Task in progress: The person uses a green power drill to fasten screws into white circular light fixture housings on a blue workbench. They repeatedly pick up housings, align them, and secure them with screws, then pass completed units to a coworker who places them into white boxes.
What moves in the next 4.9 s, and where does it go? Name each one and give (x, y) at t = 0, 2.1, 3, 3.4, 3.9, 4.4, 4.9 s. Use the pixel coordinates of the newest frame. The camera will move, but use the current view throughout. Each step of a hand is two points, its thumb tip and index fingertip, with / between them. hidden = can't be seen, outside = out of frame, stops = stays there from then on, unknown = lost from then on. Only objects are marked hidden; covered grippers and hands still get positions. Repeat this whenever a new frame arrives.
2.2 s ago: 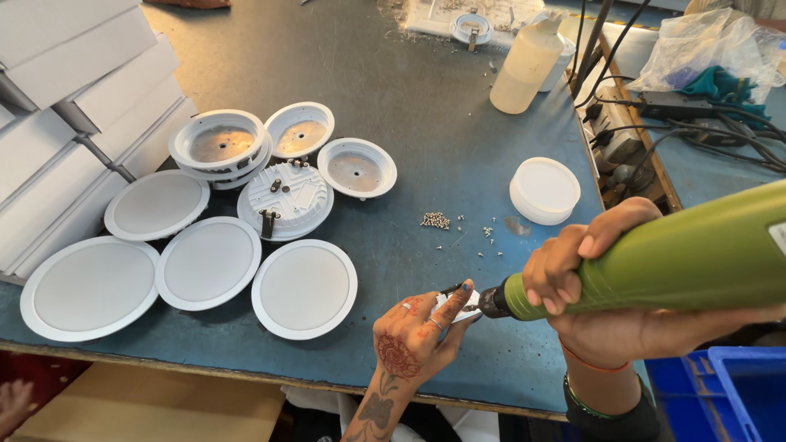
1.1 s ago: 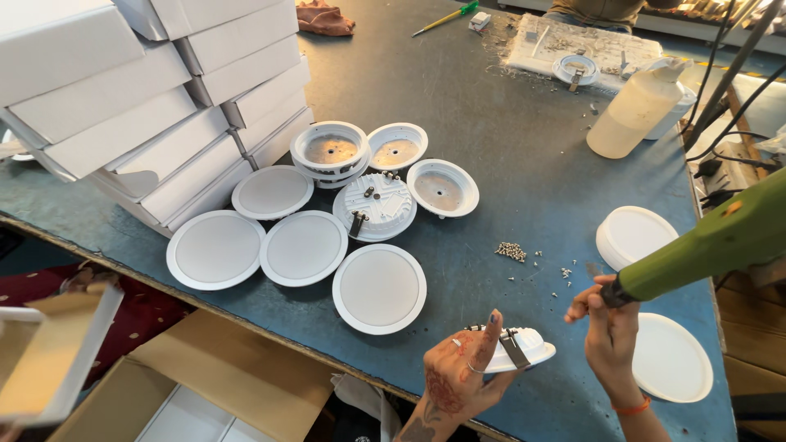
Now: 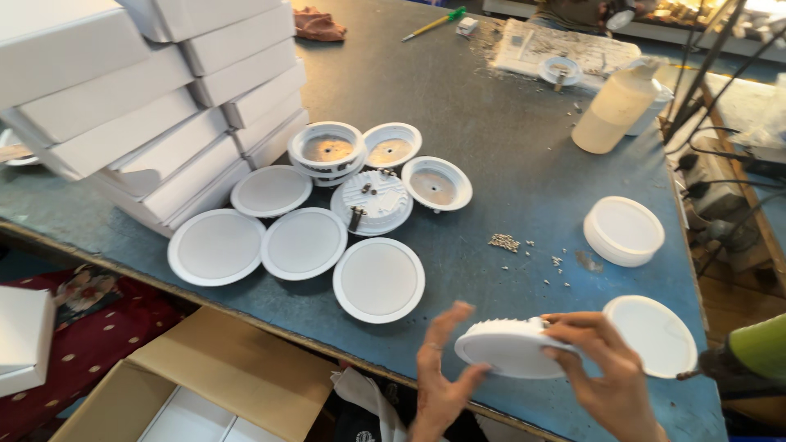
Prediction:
white round light housing: (516, 346) (473, 347) (469, 345) (461, 325) (457, 316) stops
white round light fixture with diffuser: (378, 280) (350, 243) (356, 262) (354, 262) (354, 268) (353, 265) (354, 271)
left hand: (492, 364)/(470, 314) (396, 244)/(364, 203) (398, 285)/(376, 223) (393, 275)/(361, 225) (393, 292)/(394, 261) (394, 287)/(380, 241) (398, 313)/(393, 266)
right hand: (547, 350)/(548, 331) (525, 349)/(524, 344) (511, 347)/(509, 340) (499, 324)/(500, 315) (491, 318)/(492, 307) (488, 318)/(491, 306) (482, 323)/(488, 311)

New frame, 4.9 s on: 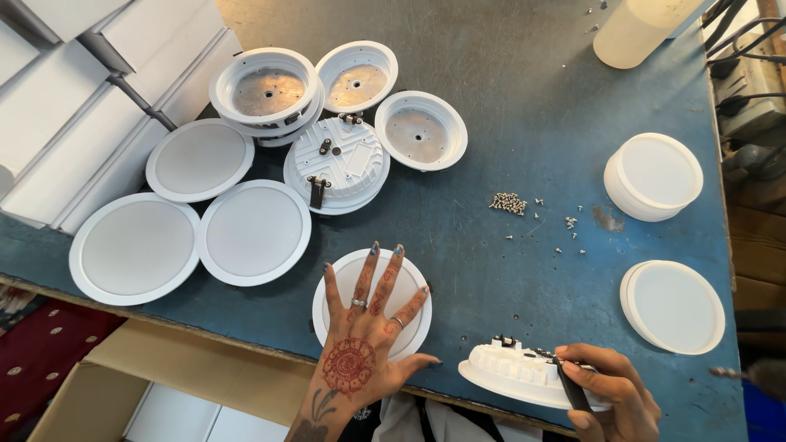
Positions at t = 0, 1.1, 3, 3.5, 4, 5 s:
white round light housing: (526, 376) (532, 383) hidden hidden (487, 389) outside
white round light fixture with diffuser: (372, 307) outside outside outside outside hidden
left hand: (442, 370)/(428, 296) outside outside outside (32, 396)/(16, 375) outside

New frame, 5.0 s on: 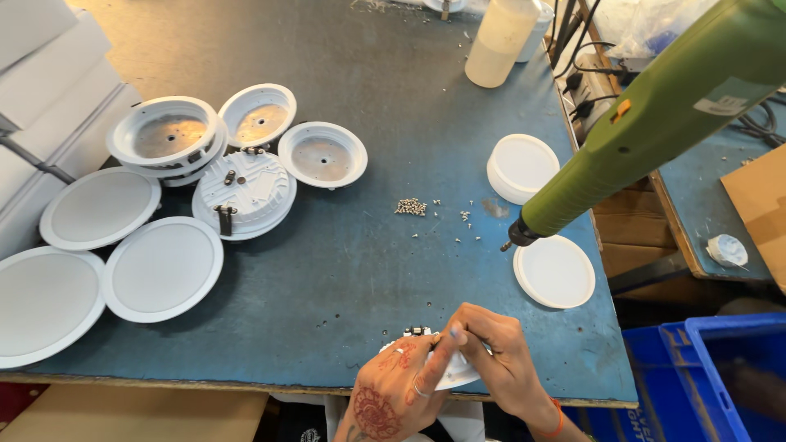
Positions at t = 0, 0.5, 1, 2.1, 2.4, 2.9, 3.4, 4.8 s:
green power drill: (651, 120) (651, 120) (749, 364) (691, 350) (683, 348) (680, 349) (676, 320) (683, 320)
white round light housing: (442, 362) (466, 344) (472, 364) (454, 357) (456, 352) (455, 349) (456, 343) (350, 315)
left hand: (440, 368)/(453, 318) (456, 353)/(473, 322) (468, 371)/(489, 346) (462, 365)/(472, 343) (463, 358)/(474, 335) (463, 353)/(475, 332) (460, 352)/(473, 323) (341, 288)/(322, 258)
right hand: (457, 332)/(454, 343) (544, 354)/(552, 322) outside/(728, 367) outside/(683, 342) outside/(687, 333) outside/(684, 332) outside/(656, 308) (385, 323)/(394, 278)

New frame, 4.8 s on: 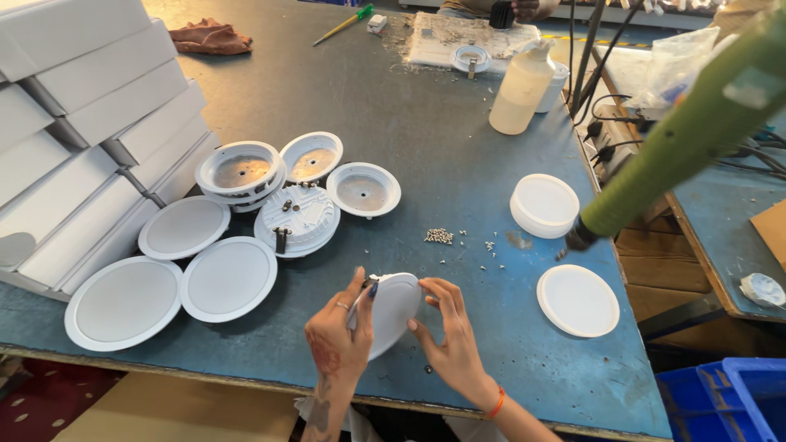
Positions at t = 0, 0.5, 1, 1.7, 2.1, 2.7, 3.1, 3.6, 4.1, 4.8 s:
white round light housing: (381, 313) (387, 310) (365, 299) (378, 174) (377, 162) (378, 181) stops
white ribbed light fixture with black clips: (297, 217) (297, 217) (297, 217) (297, 217) (297, 217) (297, 217) (306, 216) (319, 220) (325, 198) (462, 371)
white diffuser disc: (393, 314) (383, 310) (374, 305) (450, 277) (455, 281) (597, 318) (581, 311) (571, 318) stops
left hand: (374, 287)/(360, 262) (422, 322)/(404, 288) (375, 292)/(357, 257) (357, 180)/(333, 161) (393, 179)/(361, 152) (357, 225)/(333, 185) (333, 228)/(303, 195) (318, 237)/(300, 216) (293, 195)/(312, 207) (459, 406)/(459, 351)
right hand: (410, 322)/(419, 283) (427, 314)/(421, 285) (389, 375)/(391, 298) (473, 306)/(487, 272) (466, 312)/(485, 277) (606, 326)/(611, 310) (571, 321)/(595, 300) (556, 328)/(570, 313) (548, 336)/(558, 324) (482, 400)/(475, 356)

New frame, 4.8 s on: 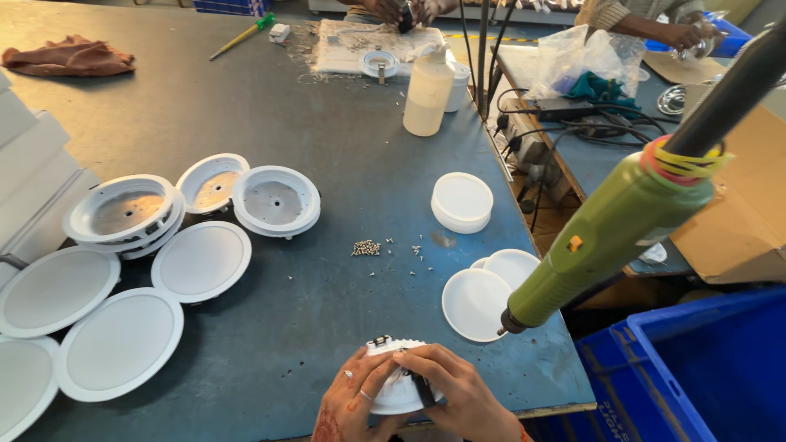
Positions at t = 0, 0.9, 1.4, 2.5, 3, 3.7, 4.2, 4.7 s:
green power drill: (602, 239) (602, 239) (602, 239) (602, 239) (602, 239) (602, 239) (602, 239) (614, 316)
white ribbed light fixture with black clips: (399, 374) (364, 367) (363, 361) (382, 351) (409, 370) (408, 386) (404, 379) (412, 382)
white diffuser disc: (476, 304) (480, 308) (515, 282) (461, 201) (454, 202) stops
short stack of white diffuser discs: (516, 273) (516, 273) (502, 295) (463, 210) (456, 208) stops
left hand: (401, 410)/(392, 355) (355, 362)/(359, 335) (359, 364)/(355, 331) (373, 369)/(363, 329) (419, 390)/(395, 332) (420, 396)/(410, 340) (417, 389)/(400, 348) (427, 394)/(414, 356)
right hand: (421, 398)/(406, 357) (494, 355)/(486, 342) (520, 306)/(544, 282) (441, 220)/(470, 170) (493, 411)/(476, 378) (425, 353)/(424, 364) (478, 359)/(491, 327) (582, 367)/(549, 343)

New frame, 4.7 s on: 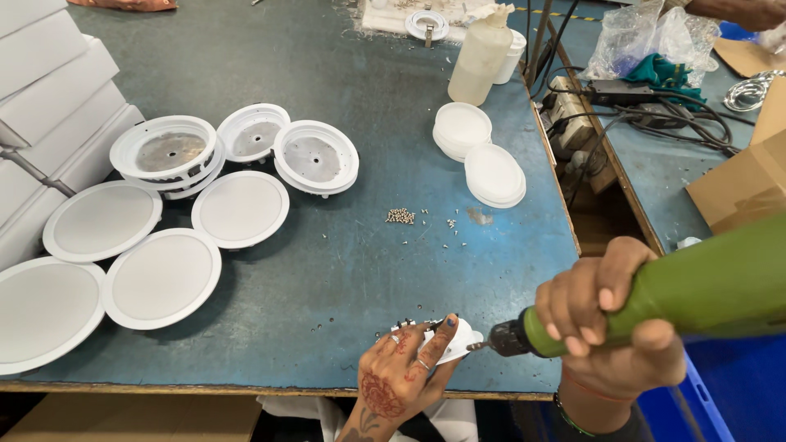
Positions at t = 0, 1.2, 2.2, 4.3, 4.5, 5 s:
green power drill: (669, 298) (670, 260) (448, 306) (448, 306) (448, 306) (578, 420)
white ribbed light fixture with black clips: (440, 341) (430, 323) (409, 330) (392, 315) (402, 318) (430, 325)
left hand: (457, 353)/(452, 314) (449, 330)/(429, 286) (422, 325)/(362, 291) (447, 324)/(440, 290) (441, 330)/(434, 296) (447, 336)/(429, 293)
right hand: (656, 332)/(613, 308) (598, 279)/(584, 266) (451, 246)/(449, 222) (410, 281)/(415, 263) (426, 280)/(434, 265) (571, 244)/(570, 243)

